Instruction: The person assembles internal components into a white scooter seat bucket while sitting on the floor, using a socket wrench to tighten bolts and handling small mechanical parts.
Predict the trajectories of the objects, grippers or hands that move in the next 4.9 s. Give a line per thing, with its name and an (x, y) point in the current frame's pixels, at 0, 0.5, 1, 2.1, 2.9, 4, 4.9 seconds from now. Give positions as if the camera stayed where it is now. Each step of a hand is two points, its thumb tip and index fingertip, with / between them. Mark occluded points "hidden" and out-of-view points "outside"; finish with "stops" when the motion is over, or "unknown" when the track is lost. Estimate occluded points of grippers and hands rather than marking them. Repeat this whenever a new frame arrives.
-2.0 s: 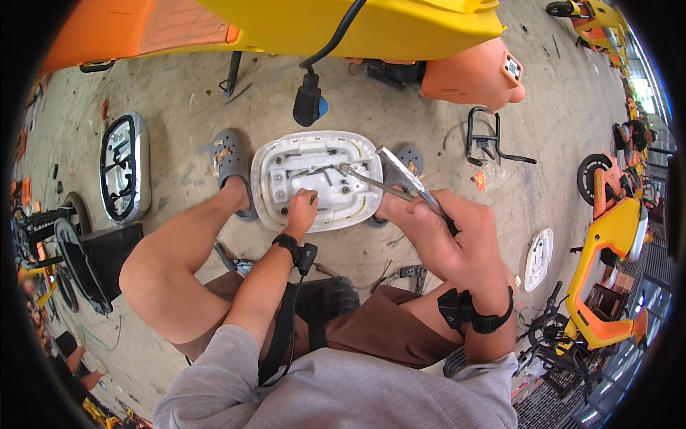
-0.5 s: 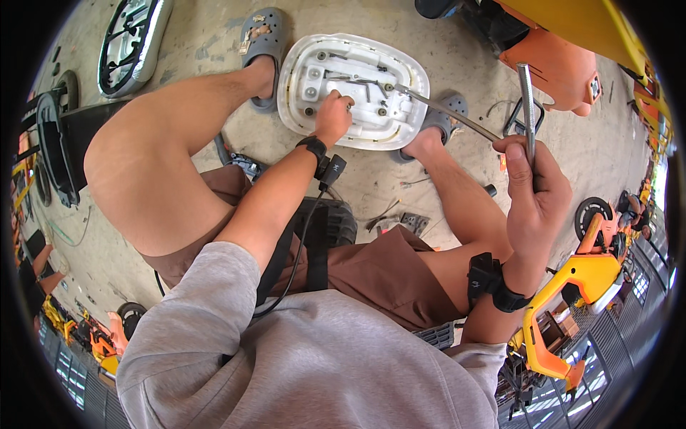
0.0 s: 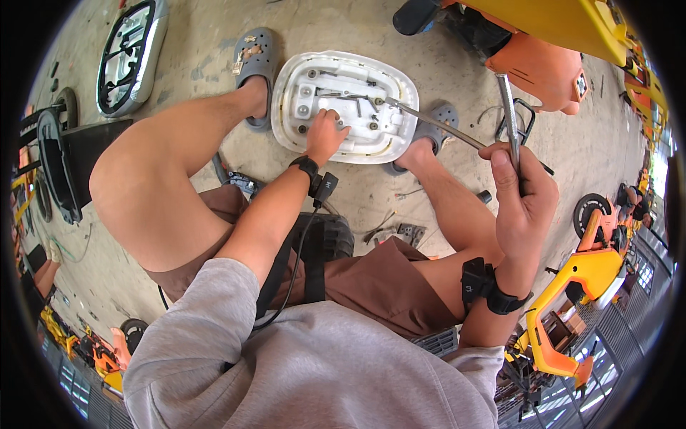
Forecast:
metal T-handle socket wrench: (454, 132) (452, 131) (456, 131) (434, 133) (422, 121) (424, 128) (378, 124)
left hand: (343, 127)/(338, 119) (342, 128)/(335, 117) (343, 128)/(340, 118) (309, 93)/(297, 93) (303, 92)/(294, 92) (299, 94)/(297, 93) (271, 58)/(294, 60)
right hand: (495, 154)/(490, 155) (495, 152)/(486, 156) (492, 158)/(489, 154) (454, 167)/(459, 164) (438, 154)/(441, 150) (437, 158)/(442, 154) (405, 134)/(408, 130)

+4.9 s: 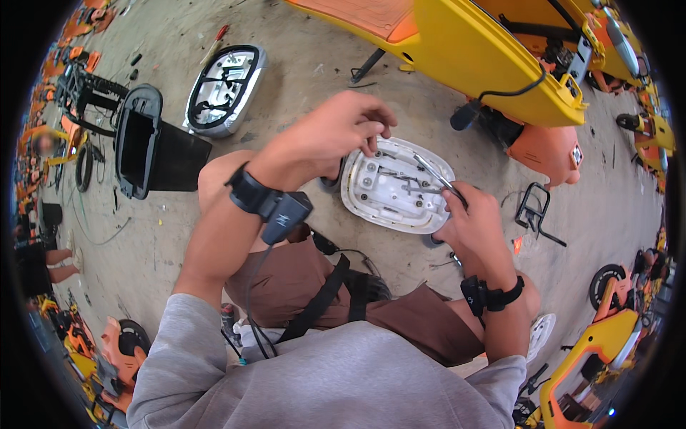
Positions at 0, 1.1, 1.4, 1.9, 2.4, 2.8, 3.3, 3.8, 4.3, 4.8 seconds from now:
metal T-handle socket wrench: (434, 188) (505, 179) (502, 177) (496, 179) (500, 182) (491, 172) (466, 155) (463, 161) (469, 199) (472, 185)
small metal bolt: hidden (366, 82) (370, 86) (361, 93) (359, 96) (358, 94) (367, 75) hidden hidden hidden
left hand: (386, 132)/(396, 136) (367, 90)/(368, 80) (367, 89)/(370, 83) (356, 85)/(360, 85) (354, 89)/(360, 94) (362, 101)/(369, 96) (367, 86)/(371, 68) (375, 102)/(369, 63) (362, 101)/(365, 85) (356, 120)/(358, 119)
right hand: (451, 194)/(452, 193) (575, 237)/(562, 231) (570, 233)/(558, 229) (565, 234)/(552, 229) (560, 225)/(547, 220) (550, 216)/(539, 212) (517, 186)/(503, 190) (508, 189)/(497, 190) (505, 214)/(495, 214) (484, 206)/(485, 208)

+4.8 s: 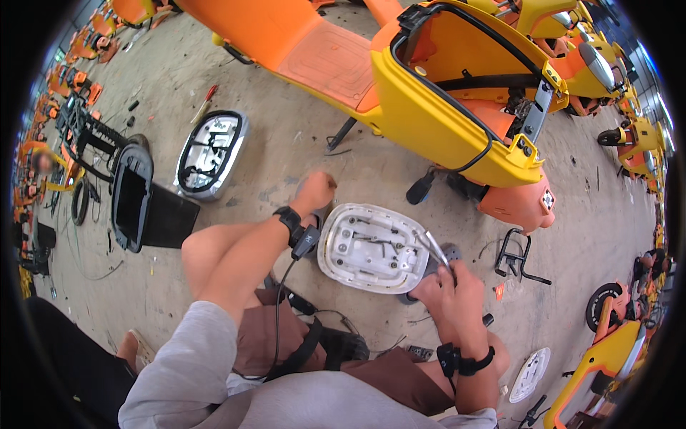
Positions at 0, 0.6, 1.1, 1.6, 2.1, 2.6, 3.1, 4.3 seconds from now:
metal T-handle socket wrench: (434, 252) (430, 265) (445, 266) (444, 268) (444, 275) (444, 276) (442, 270) (441, 270)
left hand: (332, 189)/(334, 188) (333, 202)/(332, 203) (373, 240)/(373, 236) (373, 242)/(374, 239) (373, 243)/(373, 239) (377, 243)/(374, 239) (377, 244)/(376, 235) (375, 244)/(377, 231)
right hand: (445, 270)/(447, 271) (438, 289)/(444, 281) (456, 281)/(461, 277) (453, 283)/(457, 280) (452, 288)/(456, 283) (451, 287)/(456, 282) (450, 283)/(455, 279) (447, 283)/(452, 278)

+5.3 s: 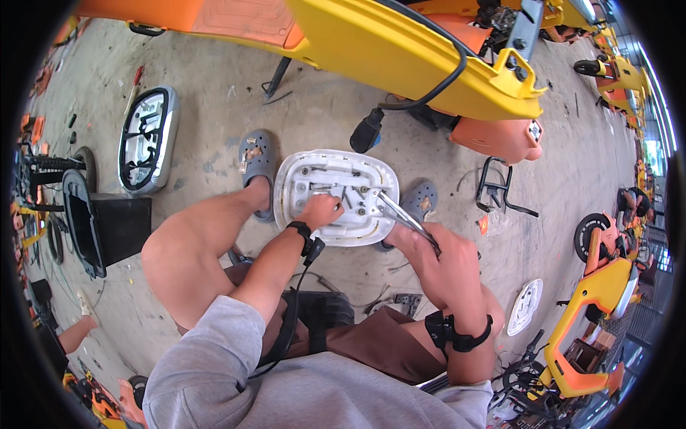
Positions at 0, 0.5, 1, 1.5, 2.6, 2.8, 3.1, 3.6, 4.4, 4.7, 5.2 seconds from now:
metal T-handle socket wrench: (407, 221) (371, 208) (359, 188) (357, 184) (372, 169) (386, 169) (364, 179) (357, 181) (359, 179) (361, 184) (353, 180)
left hand: (340, 205)/(337, 204) (273, 88)/(270, 100) (267, 91)/(266, 86) (288, 102)/(285, 98) (321, 178)/(317, 172) (337, 187)/(334, 173) (334, 175)/(328, 171) (329, 178)/(322, 172) (313, 190)/(303, 180) (307, 191)/(298, 181) (303, 193)/(292, 181)
right hand: (417, 236)/(422, 229) (383, 216)/(388, 207) (375, 184)/(382, 181) (373, 179)/(380, 177) (371, 175)/(389, 152) (380, 178)/(388, 155) (378, 185)/(383, 173) (372, 182)/(371, 166) (376, 171)/(385, 168) (374, 166)/(386, 160) (370, 177)/(375, 169)

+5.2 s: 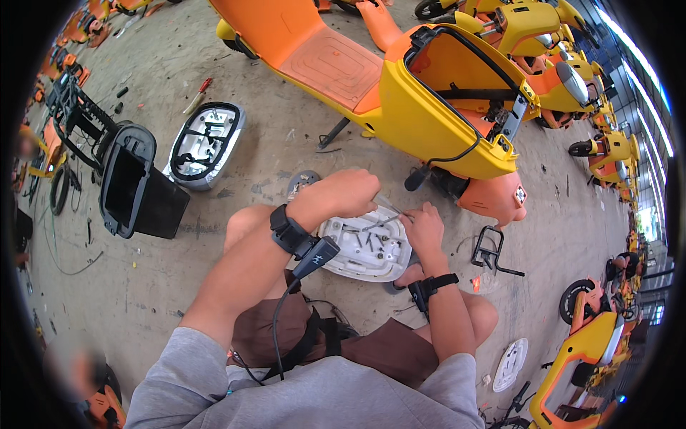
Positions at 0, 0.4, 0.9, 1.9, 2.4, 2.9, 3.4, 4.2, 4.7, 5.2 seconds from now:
metal T-handle socket wrench: (390, 219) (392, 218) (388, 224) (395, 220) (410, 217) (390, 224) (391, 220) (385, 225) (385, 219) (383, 224)
left hand: (371, 208)/(363, 200) (372, 209)/(365, 201) (373, 207)/(370, 196) (378, 203)/(383, 196) (377, 210)/(377, 203) (369, 206)/(373, 198) (365, 205)/(371, 196) (364, 199)/(371, 193) (363, 197)/(368, 196) (359, 198)/(367, 196)
right hand: (403, 218)/(407, 214) (406, 218)/(405, 209) (398, 215)/(412, 195) (405, 210)/(421, 187) (403, 219)/(415, 221) (408, 216)/(410, 206) (405, 212)/(410, 207) (404, 218)/(413, 203) (401, 222)/(398, 210) (399, 217)/(407, 203)

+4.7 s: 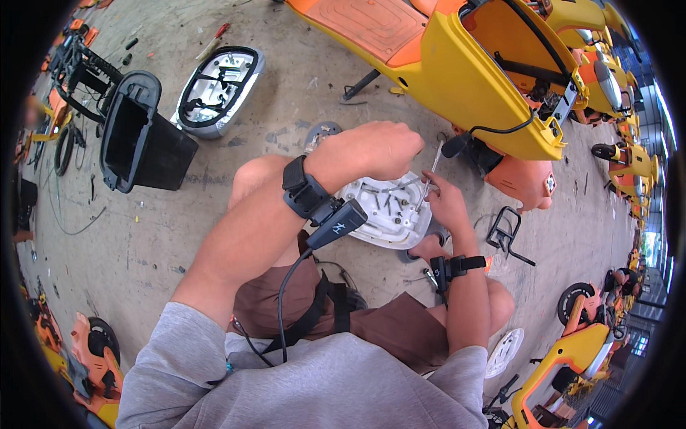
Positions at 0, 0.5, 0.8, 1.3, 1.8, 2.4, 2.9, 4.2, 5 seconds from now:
left hand: (397, 157)/(401, 157) (392, 158)/(399, 157) (393, 157)/(401, 157) (392, 156)/(402, 155) (392, 163)/(399, 159) (396, 170)/(397, 167) stops
right hand: (427, 190)/(426, 176) (426, 183)/(436, 170) (431, 183)/(430, 170) (422, 184)/(432, 169) (426, 190)/(425, 174) (424, 183)/(426, 172) (423, 180)/(434, 159) (419, 180)/(427, 194) (436, 186)/(435, 171)

